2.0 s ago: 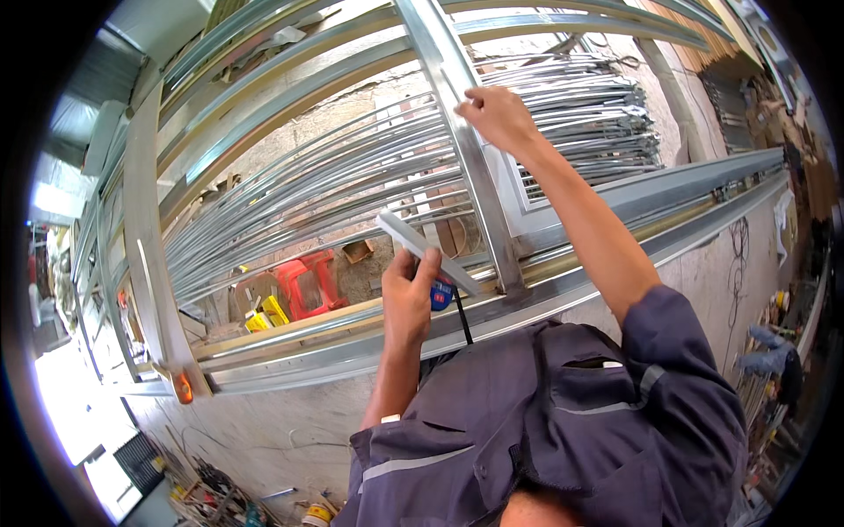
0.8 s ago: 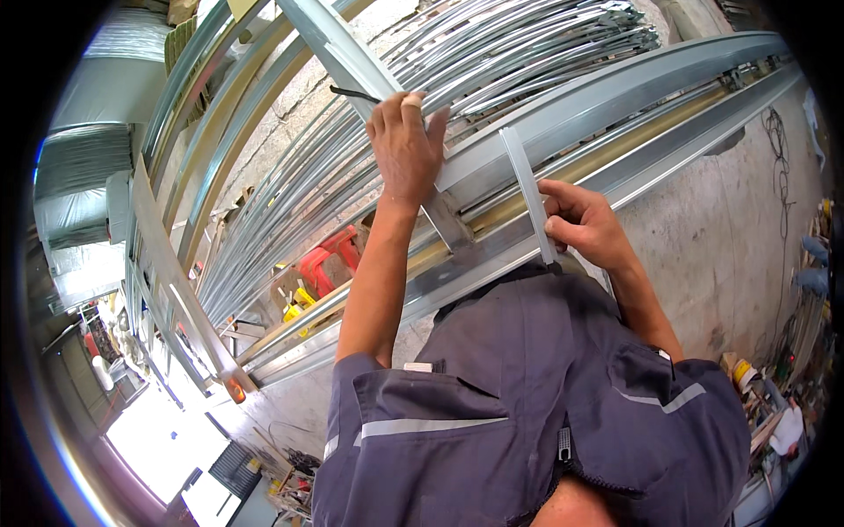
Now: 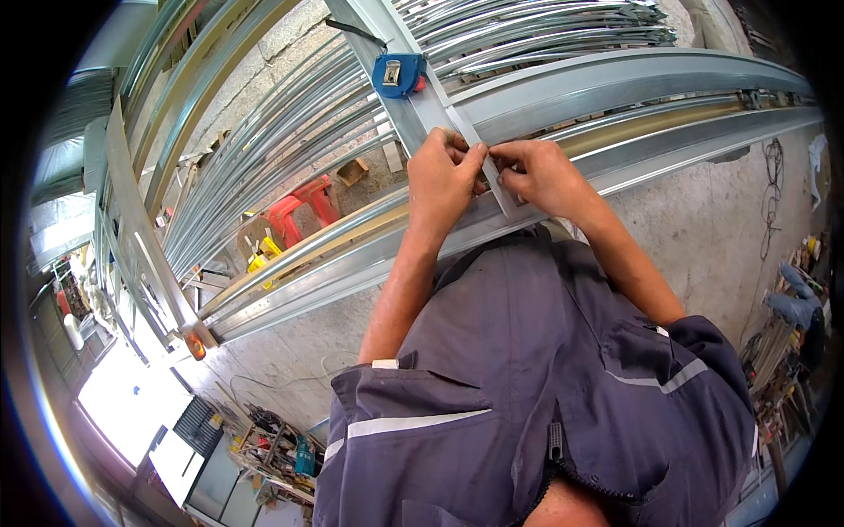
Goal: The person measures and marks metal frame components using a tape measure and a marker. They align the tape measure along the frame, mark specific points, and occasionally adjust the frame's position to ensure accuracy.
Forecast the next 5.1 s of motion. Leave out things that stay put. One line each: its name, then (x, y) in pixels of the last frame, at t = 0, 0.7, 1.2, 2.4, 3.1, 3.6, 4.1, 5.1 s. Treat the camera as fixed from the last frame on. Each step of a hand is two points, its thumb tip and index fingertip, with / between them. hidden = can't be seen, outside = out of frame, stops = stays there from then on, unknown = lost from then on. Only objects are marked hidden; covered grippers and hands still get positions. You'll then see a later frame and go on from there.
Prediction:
short aluminium strip: (483, 161) (459, 149) outside outside outside outside hidden hidden
short aluminium strip: (363, 16) (363, 16) (363, 16) (363, 16) outside (415, 172) (452, 193) (485, 173)
left hand: (484, 147)/(468, 151) (457, 138)/(441, 138) outside (378, 40)/(357, 39) outside (404, 166)/(397, 166) (439, 170)/(430, 175) (480, 150)/(470, 156)
right hand: (504, 175)/(490, 154) (548, 158)/(541, 146) (574, 157)/(572, 152) (573, 152)/(572, 144) (561, 149)/(558, 140) (561, 153)/(558, 142) (571, 152)/(570, 142) (572, 150)/(570, 140)

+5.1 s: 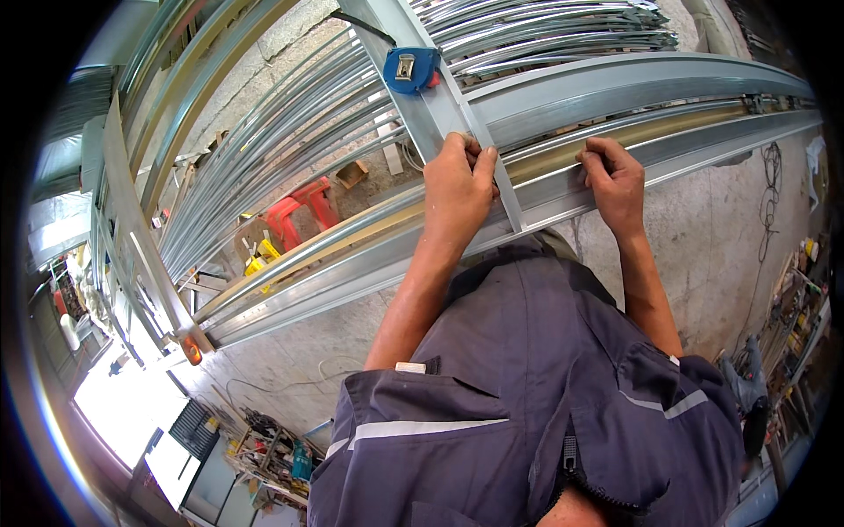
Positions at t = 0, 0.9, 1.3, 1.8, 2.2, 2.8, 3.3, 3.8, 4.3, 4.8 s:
short aluminium strip: (497, 174) (500, 171) (497, 168) (497, 167) (490, 164) (481, 164) (479, 172) (446, 172) (474, 168) (481, 176)
left hand: (494, 149)/(483, 155) (491, 146)/(481, 157) (493, 147)/(482, 158) (476, 125)/(454, 122) (450, 112)/(450, 121) (432, 126)/(435, 130) (401, 122)/(416, 124) (387, 137)/(388, 132) (392, 203)/(391, 191) (463, 212)/(456, 200)
right hand: (585, 151)/(582, 142) (539, 165)/(533, 152) (506, 176)/(502, 157) (503, 179)/(500, 160) (504, 187)/(495, 170) (500, 191)/(491, 171) (493, 188)/(482, 172) (466, 179)/(457, 163) (500, 172)/(485, 177) (480, 175)/(490, 190)

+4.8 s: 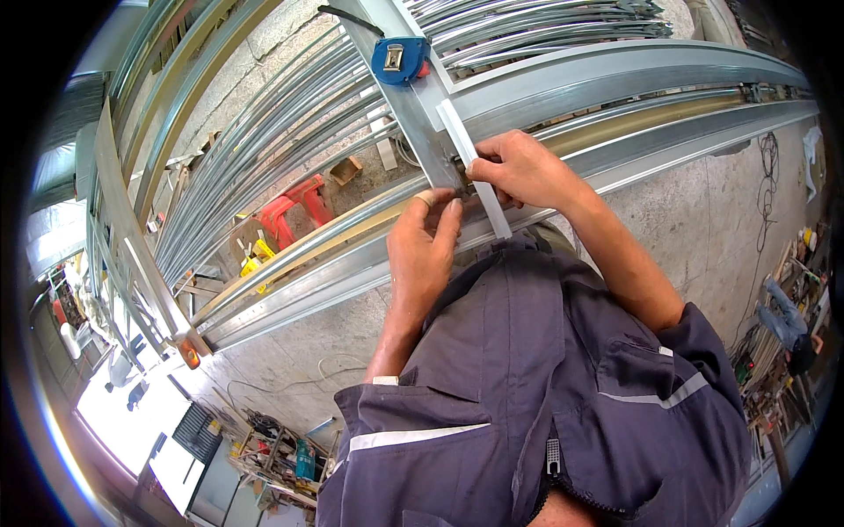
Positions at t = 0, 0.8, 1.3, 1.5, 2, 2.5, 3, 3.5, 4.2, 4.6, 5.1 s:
left hand: (456, 207)/(450, 195) (476, 125)/(458, 129) (473, 122)/(456, 127) (474, 122)/(455, 126) (477, 130)/(461, 147) (474, 130)/(455, 141) (474, 133)/(457, 147) (477, 130)/(463, 142) (474, 128)/(444, 103) stops
right hand: (473, 168)/(484, 183) (487, 162)/(487, 158) (487, 171)/(481, 160) (487, 170)/(481, 156) (485, 172)/(483, 159) (486, 177)/(477, 155) (484, 173)/(477, 157) (491, 170)/(479, 150) (491, 170)/(483, 157) (489, 170)/(489, 165) (490, 172)/(489, 169)

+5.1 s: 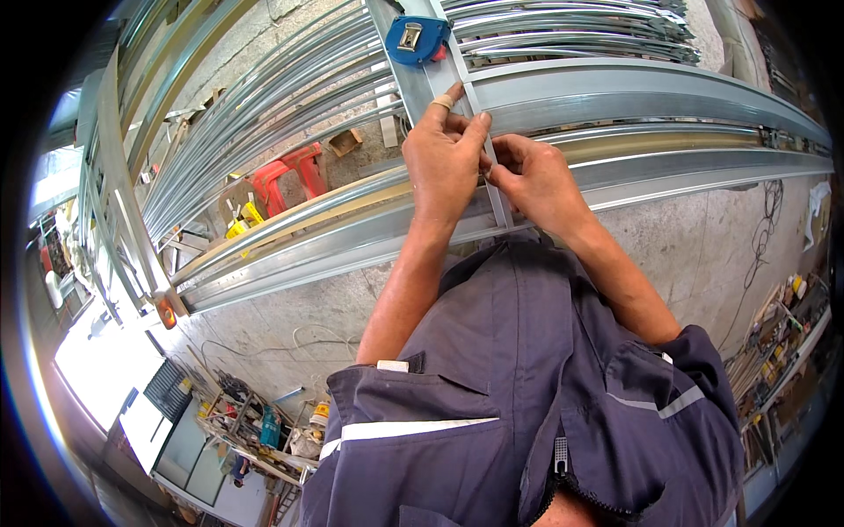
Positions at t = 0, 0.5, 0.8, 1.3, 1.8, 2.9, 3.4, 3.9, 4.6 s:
short aluminium strip: (489, 153) (487, 153) (488, 154) (489, 156) (487, 156) (486, 155) (487, 154) (482, 156) (466, 152)
left hand: (487, 118)/(462, 91) (472, 117)/(441, 83) (458, 120)/(440, 80) (456, 120)/(447, 82) (473, 122)/(449, 83) (475, 121)/(439, 82) (474, 119)/(444, 86) (469, 115)/(446, 93) (453, 116)/(436, 106)
right hand: (492, 168)/(492, 165) (492, 169)/(486, 154) (493, 170)/(485, 153) (493, 166)/(481, 148) (492, 170)/(482, 149) (492, 165)/(481, 146) (491, 166)/(483, 147) (487, 168)/(483, 157) (484, 167)/(473, 142)

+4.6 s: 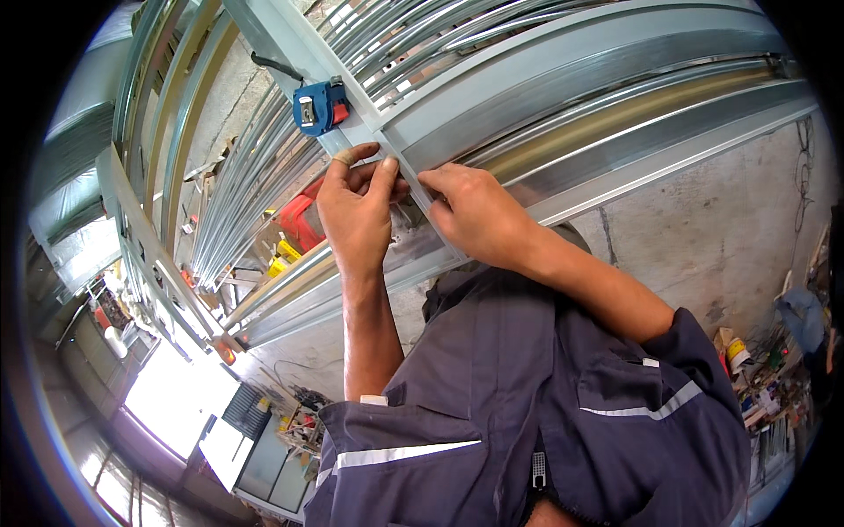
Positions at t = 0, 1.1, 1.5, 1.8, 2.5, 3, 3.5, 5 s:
short aluminium strip: (414, 188) (420, 193) (420, 190) (416, 189) (405, 185) (393, 184) (392, 186) (426, 179)
left hand: (389, 159)/(377, 149) (387, 158)/(371, 148) (391, 152)/(375, 140) (388, 148)/(369, 133) (376, 142)/(360, 128) (372, 141)/(353, 125) (376, 140)/(354, 118) (392, 138)/(374, 121)
right hand: (435, 200)/(420, 176) (449, 198)/(426, 158) (487, 173)/(472, 127) (545, 166)/(537, 135) (546, 182)/(541, 168) (533, 243)/(529, 240) (530, 280)/(529, 271) (554, 271)/(554, 265)

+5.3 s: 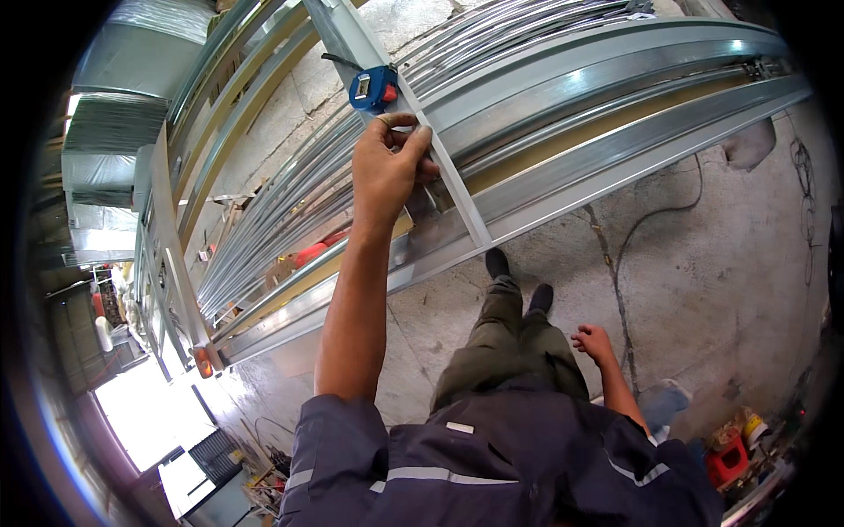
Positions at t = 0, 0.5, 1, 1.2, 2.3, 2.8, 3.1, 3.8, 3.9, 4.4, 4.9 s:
right hand: (577, 335)/(576, 328) (594, 316)/(594, 309) (610, 309)/(612, 302) (612, 293)/(610, 287) (465, 184)/(468, 170) (465, 180)/(465, 165) stops

